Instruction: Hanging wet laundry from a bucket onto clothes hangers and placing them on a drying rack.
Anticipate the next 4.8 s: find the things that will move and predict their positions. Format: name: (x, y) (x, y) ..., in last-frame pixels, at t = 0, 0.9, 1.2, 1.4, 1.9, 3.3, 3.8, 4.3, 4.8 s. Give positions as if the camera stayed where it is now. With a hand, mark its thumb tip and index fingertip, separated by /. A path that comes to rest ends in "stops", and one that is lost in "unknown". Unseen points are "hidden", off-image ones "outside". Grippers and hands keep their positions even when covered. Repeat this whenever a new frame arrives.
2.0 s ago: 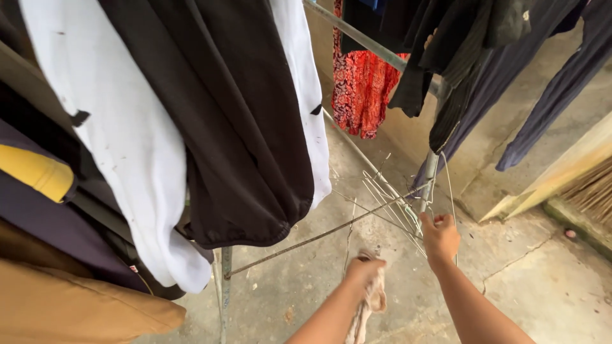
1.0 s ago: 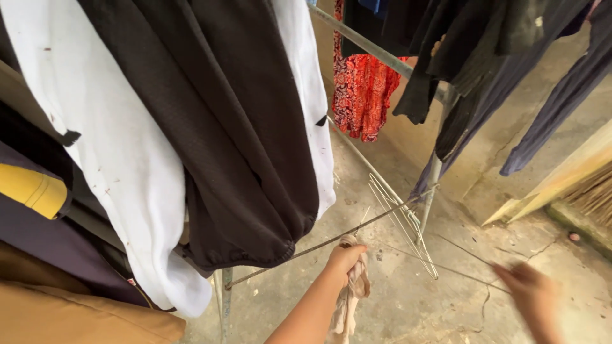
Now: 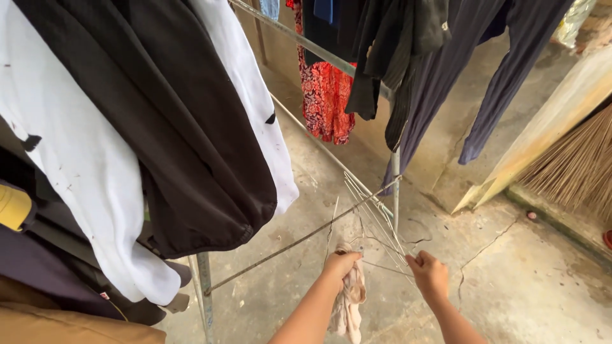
beige T-shirt: (349, 298) (414, 318) (500, 339) outside outside outside outside outside outside
wire clothes hanger: (387, 253) (478, 272) (596, 325) outside outside outside hidden hidden hidden
left hand: (360, 254)/(357, 260) (451, 296)/(448, 295) (575, 317)/(561, 304) outside outside outside outside unknown
right hand: (405, 256)/(420, 268) (508, 293)/(495, 294) (587, 296)/(579, 295) outside unknown

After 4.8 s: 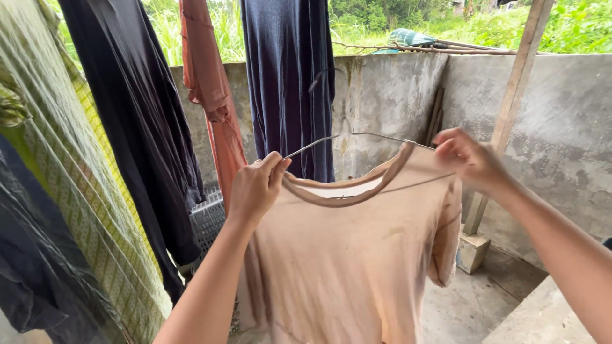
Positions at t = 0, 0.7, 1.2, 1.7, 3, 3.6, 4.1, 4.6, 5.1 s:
beige T-shirt: (342, 256) (373, 245) (384, 177) (401, 70) (338, 42) (329, 30) (319, 62) (319, 62) hidden
wire clothes hanger: (352, 143) (373, 113) (395, 69) outside outside hidden hidden hidden hidden
left hand: (289, 159)/(275, 168) (285, 138)/(285, 138) (292, 113)/(286, 111) (327, 3)/outside outside (352, 76)/(343, 74) (365, 162)/(372, 154) (421, 343)/(416, 314) outside
right hand: (439, 149)/(438, 148) (462, 125)/(471, 129) unknown

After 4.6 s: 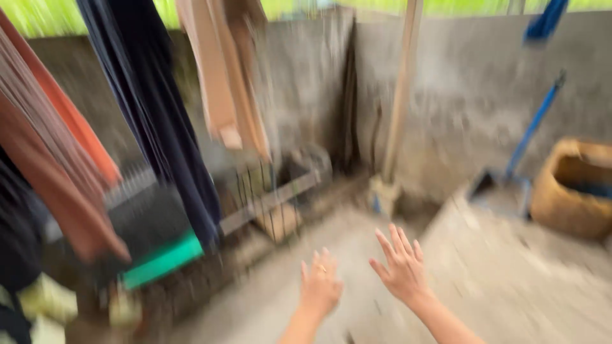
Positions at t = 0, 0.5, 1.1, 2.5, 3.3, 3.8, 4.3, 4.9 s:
left hand: (340, 284)/(335, 259) outside outside outside outside outside outside outside
right hand: (372, 262)/(379, 231) outside outside outside outside outside outside outside/(596, 292)

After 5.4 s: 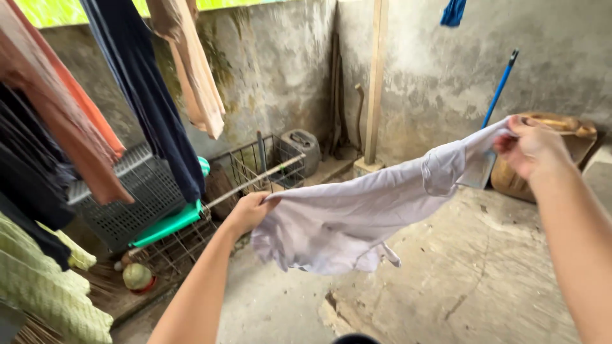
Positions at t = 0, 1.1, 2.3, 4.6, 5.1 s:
pale lavender polo shirt: (363, 215) (337, 234) (293, 236) outside outside
left hand: (280, 200)/(275, 207) (271, 187)/(257, 171) (241, 202)/(248, 194) outside outside
right hand: (509, 117)/(509, 121) (355, 190)/(373, 186) (353, 166)/(343, 162) outside outside

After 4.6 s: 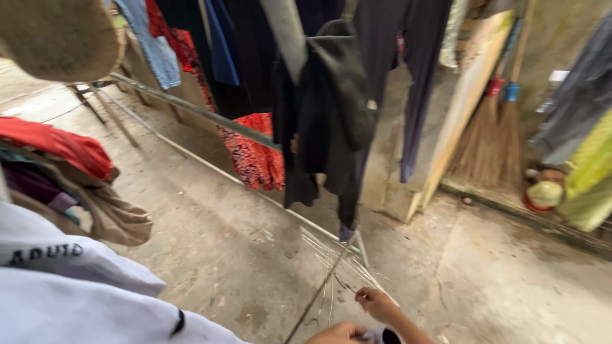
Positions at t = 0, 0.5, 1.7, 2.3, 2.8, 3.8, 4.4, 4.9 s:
pale lavender polo shirt: (381, 336) (379, 340) (338, 337) outside outside outside outside outside
wire clothes hanger: hidden (390, 269) (401, 286) (426, 297) (449, 304) outside outside outside
left hand: outside (377, 302)/(374, 299) (336, 292)/(331, 286) (334, 306)/(326, 302) (368, 303)/(360, 299) outside outside outside
right hand: (358, 298)/(356, 299) (387, 286)/(383, 284) (396, 277)/(395, 275) (424, 288)/(423, 285) (460, 289)/(462, 313) outside outside unknown

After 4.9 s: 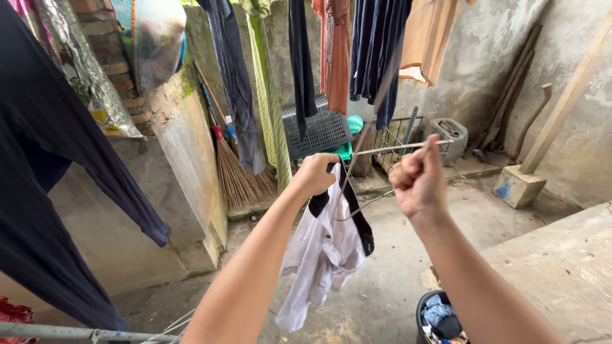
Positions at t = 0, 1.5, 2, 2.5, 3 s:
pale lavender polo shirt: (325, 248) (370, 238) (359, 228) (367, 221) (365, 220)
wire clothes hanger: (375, 164) (396, 159) (369, 134) (369, 136) (380, 127)
left hand: (329, 176)/(336, 156) (336, 128)/(332, 129) (315, 143)/(307, 145) (327, 144)/(317, 146) (339, 129)/(330, 130)
right hand: (437, 138)/(419, 169) (414, 118)/(402, 142) (447, 138)/(446, 135) (436, 152)/(438, 152) (458, 147)/(467, 146)

